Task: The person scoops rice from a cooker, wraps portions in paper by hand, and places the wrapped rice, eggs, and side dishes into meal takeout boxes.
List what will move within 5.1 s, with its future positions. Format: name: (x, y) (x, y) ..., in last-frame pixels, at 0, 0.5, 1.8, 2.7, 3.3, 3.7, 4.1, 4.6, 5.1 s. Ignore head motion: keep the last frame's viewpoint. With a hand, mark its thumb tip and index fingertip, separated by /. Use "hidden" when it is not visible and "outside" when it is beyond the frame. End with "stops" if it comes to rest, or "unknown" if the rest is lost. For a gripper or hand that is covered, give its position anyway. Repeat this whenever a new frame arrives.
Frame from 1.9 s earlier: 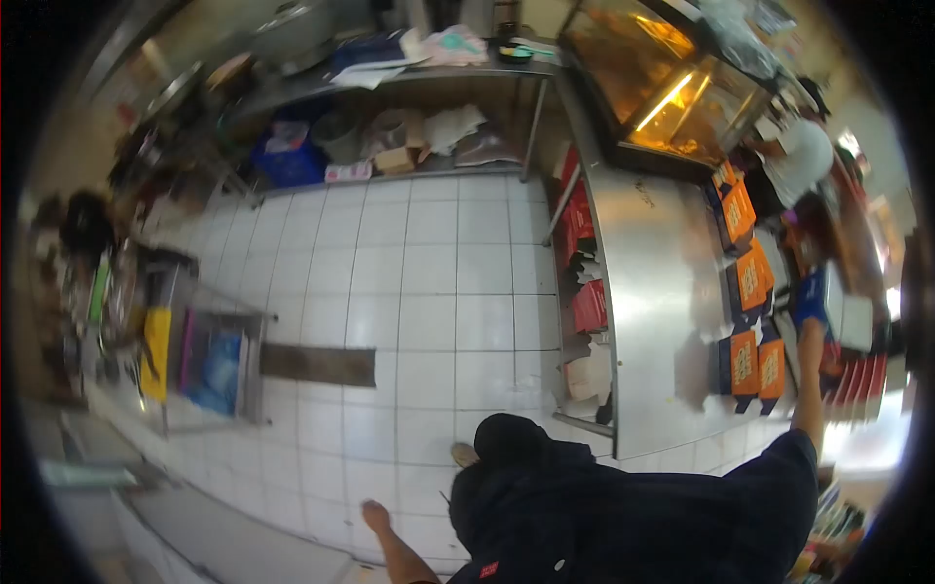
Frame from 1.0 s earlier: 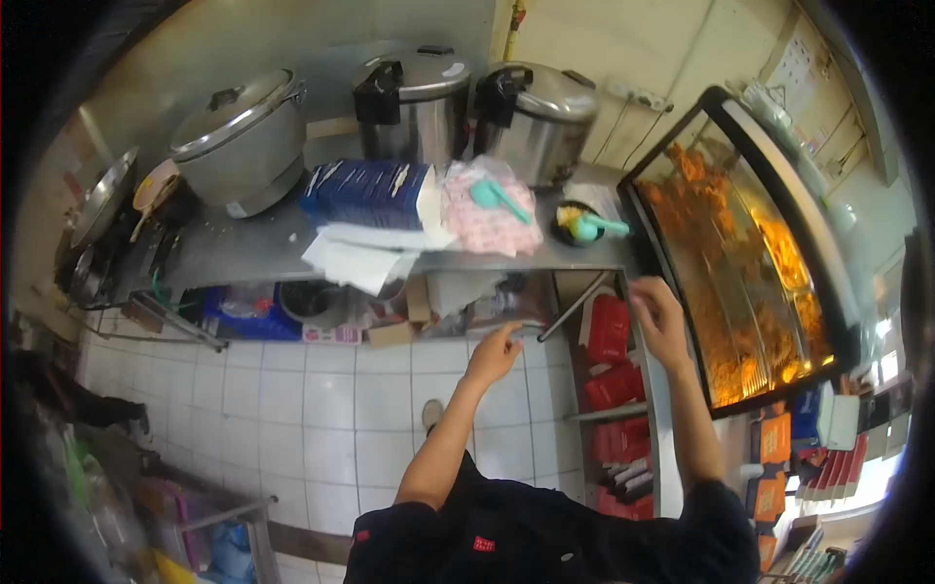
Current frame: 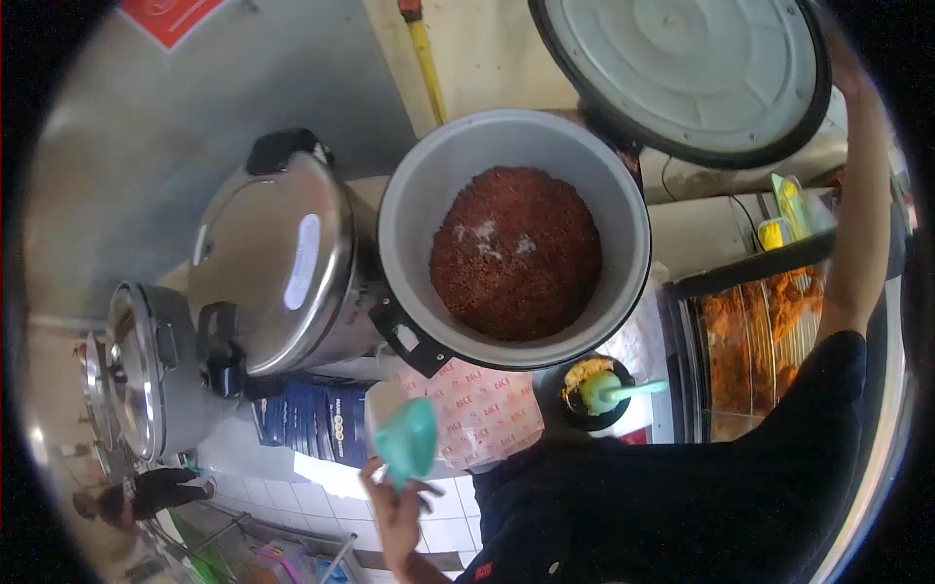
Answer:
teal rice scoop: (406, 439) (576, 212) (554, 308) (567, 303) (589, 280) (533, 234) (543, 373) (498, 407) (471, 403)
round hinged rice cooker lid: (679, 61) (717, 182) stops
left hand: (412, 482)/(384, 461) (544, 211)/(562, 185) (530, 310)/(536, 293) (540, 312)/(537, 289) (574, 306)/(560, 293) (512, 310)/(530, 295) (528, 471)/(483, 405) (468, 471)/(458, 448) (462, 471)/(457, 450)

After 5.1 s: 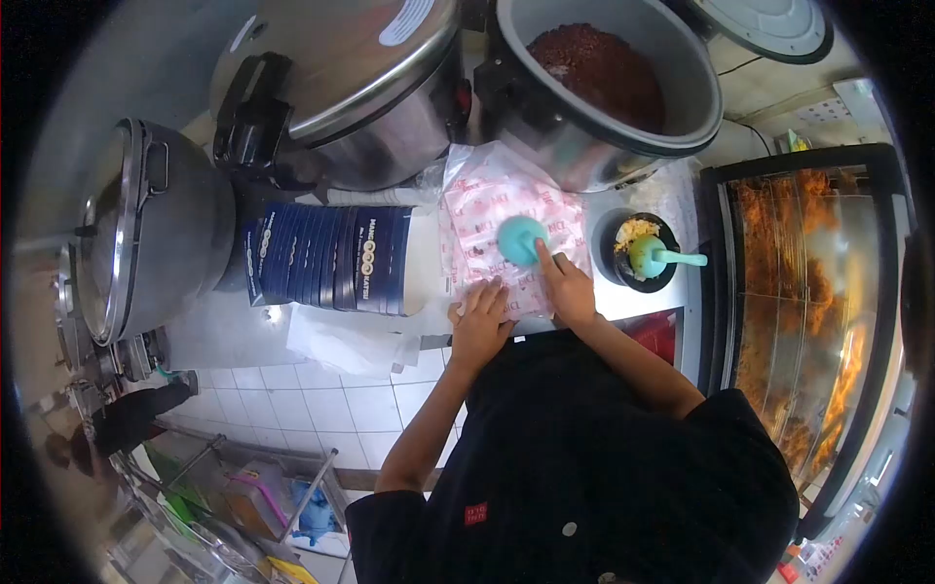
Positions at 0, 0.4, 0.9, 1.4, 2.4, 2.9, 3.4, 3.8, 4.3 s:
teal rice scoop: (523, 242) (569, 226) (669, 168) (673, 175) stops
pink printed rice wrapping paper: (511, 241) (511, 241) (528, 251) (523, 255) (509, 256) (508, 251) (516, 271) (518, 272) (516, 259)
left hand: (511, 322)/(509, 293) (507, 315)/(511, 307) (515, 313)/(511, 310) (503, 310)/(498, 303) (547, 317)/(538, 283) (546, 312)/(536, 274) (529, 299)/(531, 278) (488, 289)/(497, 276) (497, 262)/(498, 248)
right hand: (552, 278)/(541, 241) (603, 267)/(618, 231) (699, 191)/(710, 183) (574, 288)/(571, 279) (504, 219)/(501, 201) (515, 233)/(512, 220) (541, 288)/(538, 273) (553, 280)/(553, 270) (539, 258)/(540, 248)

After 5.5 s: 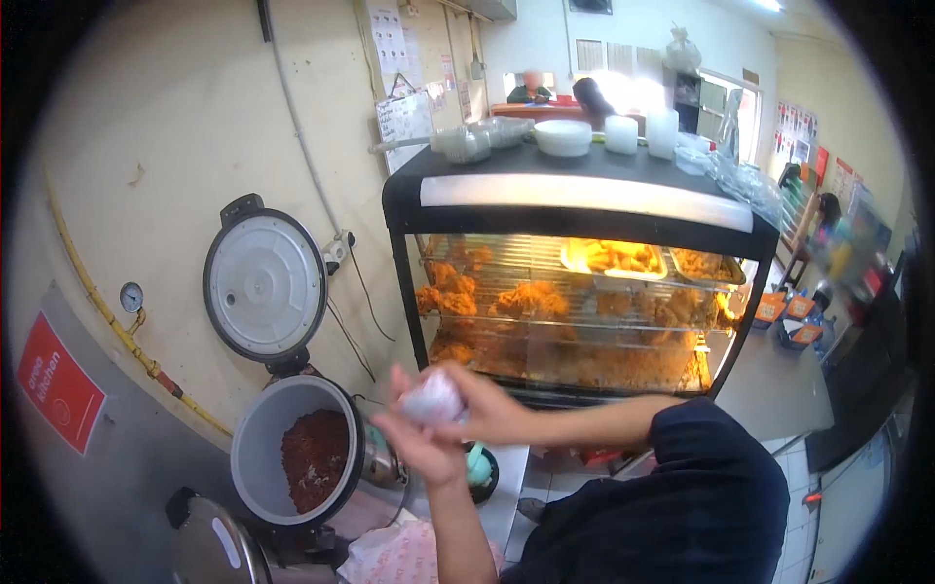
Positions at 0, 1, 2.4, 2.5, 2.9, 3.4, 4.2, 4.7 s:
teal rice scoop: (416, 418) (416, 418) (277, 407) (286, 427) (325, 453) (321, 492) (316, 501) (305, 493)
left hand: (377, 413)/(398, 372) (465, 497)/(465, 494) (305, 542)/(302, 539) (291, 530)/(294, 531) (319, 532)/(296, 534) (334, 539)/(304, 538) (304, 539)/(315, 538) (314, 551)/(306, 560)
right hand: (436, 435)/(425, 380) (553, 118)/(568, 122) (285, 393)/(272, 378) (294, 408)/(285, 401) (339, 438)/(337, 435) (330, 474)/(339, 465) (335, 486)/(343, 485) (306, 482)/(323, 483)

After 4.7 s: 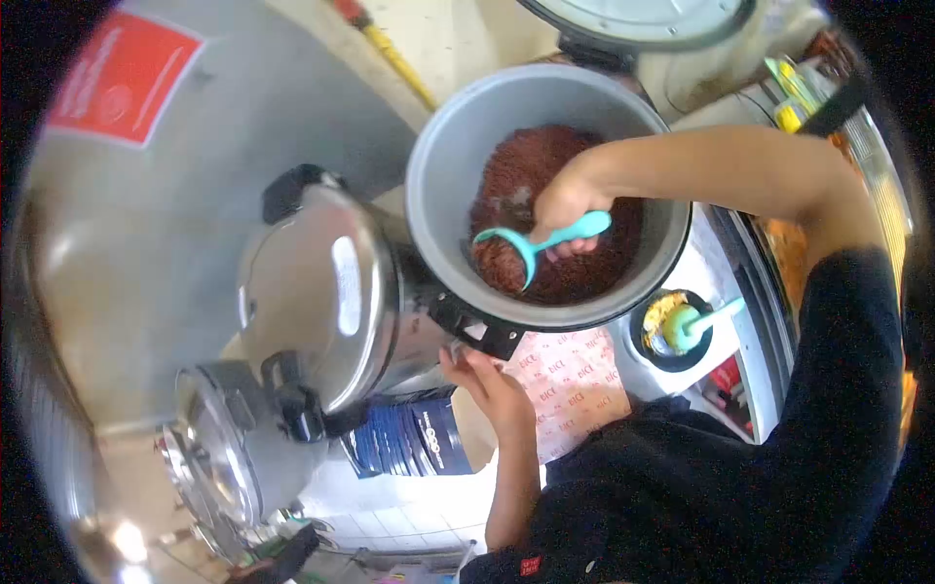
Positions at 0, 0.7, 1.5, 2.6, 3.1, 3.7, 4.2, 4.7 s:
teal rice scoop: (513, 254) (574, 413) (555, 403) (682, 225) (679, 232) stops
pink printed rice wrapping paper: (562, 387) (562, 387) (562, 387) (558, 397) (556, 400) (560, 399) (545, 396) (538, 380)
left hand: (481, 360)/(453, 353) (570, 466)/(555, 447) (562, 461)/(554, 446) (558, 456)/(551, 455) (555, 453)/(548, 451) (510, 431)/(509, 428) (589, 451)/(570, 430) (591, 448)/(566, 426)
right hand: (529, 246)/(554, 261) (600, 439)/(589, 452) (592, 425)/(574, 409) (700, 247)/(704, 220) (604, 422)/(604, 412) (600, 390)/(602, 383) (544, 396)/(536, 384) (544, 388)/(542, 382)

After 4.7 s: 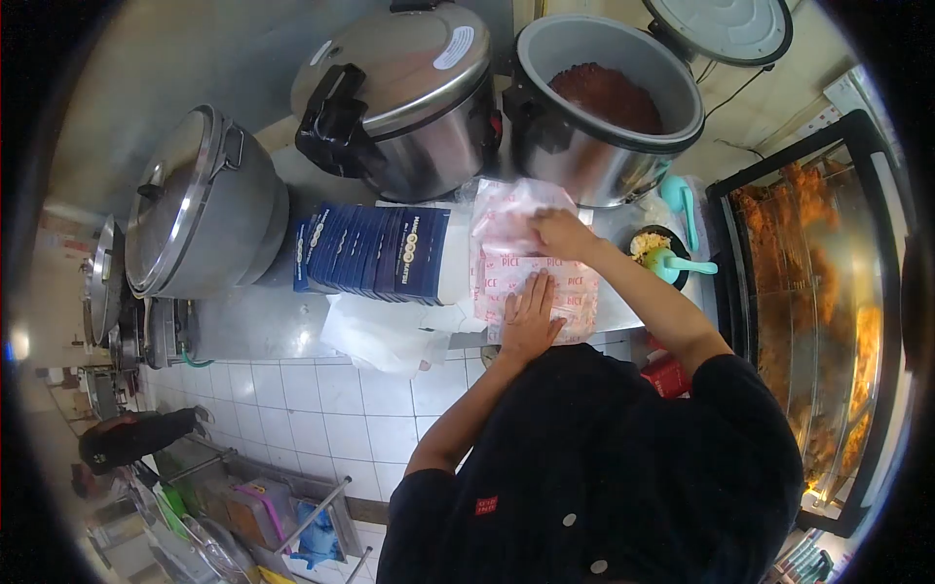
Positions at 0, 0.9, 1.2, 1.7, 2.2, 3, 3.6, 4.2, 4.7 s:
round hinged rice cooker lid: (720, 22) (720, 22) (720, 22) (720, 22) (720, 22) (720, 22) (689, 19) (590, 397) hidden
pink printed rice wrapping paper: (526, 251) (544, 286) (538, 263) (541, 270) (550, 247) (505, 413) (528, 516) outside outside
left hand: (564, 321)/(551, 280) (522, 292)/(531, 277) (516, 260)/(520, 250) (516, 267)/(515, 257) (538, 234)/(527, 231) (466, 399)/(474, 391) (494, 508)/(509, 493) outside outside
right hand: (538, 243)/(538, 238) (566, 295)/(563, 279) (563, 274)/(565, 263) (562, 278)/(563, 258) (563, 280)/(555, 245) outside/(778, 2) outside (523, 404)/(522, 383) outside

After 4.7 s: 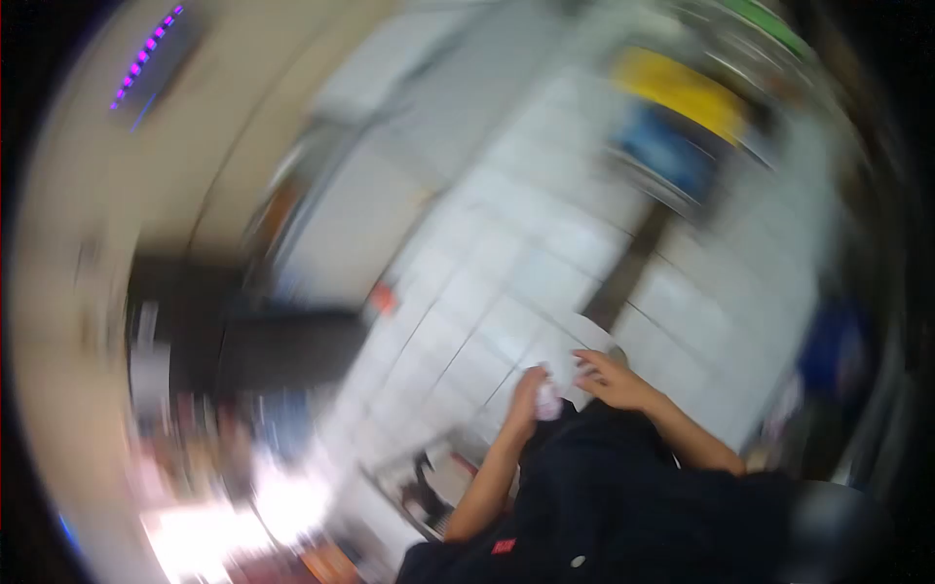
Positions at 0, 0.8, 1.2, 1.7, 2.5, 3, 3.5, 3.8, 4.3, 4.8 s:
pink printed rice wrapping paper: (546, 397) (281, 369) (245, 462) (258, 535) (314, 564) (322, 574) outside outside stops
left hand: (539, 365)/(548, 373) (275, 361)/(300, 361) (243, 459)/(260, 462) (257, 532)/(266, 539) (315, 546)/(318, 539) (325, 546)/(326, 537) outside outside outside outside
right hand: (580, 380)/(575, 353) (283, 379)/(287, 364) (246, 460)/(249, 456) (255, 533)/(261, 534) (313, 564)/(332, 572) (330, 560)/(334, 560) outside outside outside outside

